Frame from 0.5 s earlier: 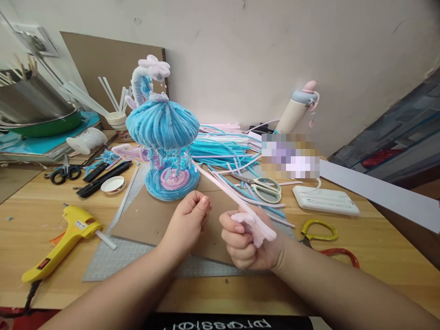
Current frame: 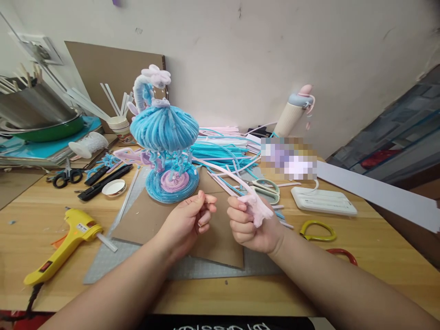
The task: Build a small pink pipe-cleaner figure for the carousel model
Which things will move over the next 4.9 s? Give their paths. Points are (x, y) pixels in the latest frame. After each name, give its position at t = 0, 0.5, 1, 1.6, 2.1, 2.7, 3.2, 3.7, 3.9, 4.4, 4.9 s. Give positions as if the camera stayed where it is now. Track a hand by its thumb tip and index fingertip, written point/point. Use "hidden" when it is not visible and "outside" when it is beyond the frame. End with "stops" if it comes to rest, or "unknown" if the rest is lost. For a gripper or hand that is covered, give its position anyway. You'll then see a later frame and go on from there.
pink pipe-cleaner figure with long stem: (255, 204) (273, 205) (303, 193) (315, 178) (271, 185) (241, 198) (237, 197) (241, 196) (242, 194) (235, 199) (242, 194)
left hand: (205, 191)/(216, 203) (216, 202)/(205, 216) (217, 205)/(217, 198) (216, 206)/(209, 210) (197, 186)/(220, 195) (210, 198)/(222, 195) (212, 206)/(227, 196) (199, 190)/(212, 191) (204, 194)/(200, 185) (205, 197)/(211, 187) (204, 198)/(211, 193)
right hand: (244, 200)/(247, 211) (256, 194)/(262, 208) (287, 176)/(287, 193) (309, 166)/(302, 178) (264, 180)/(269, 187) (237, 190)/(238, 196) (235, 191)/(234, 195) (238, 189)/(237, 193) (240, 187)/(239, 191) (232, 191)/(226, 192) (238, 188)/(237, 191)

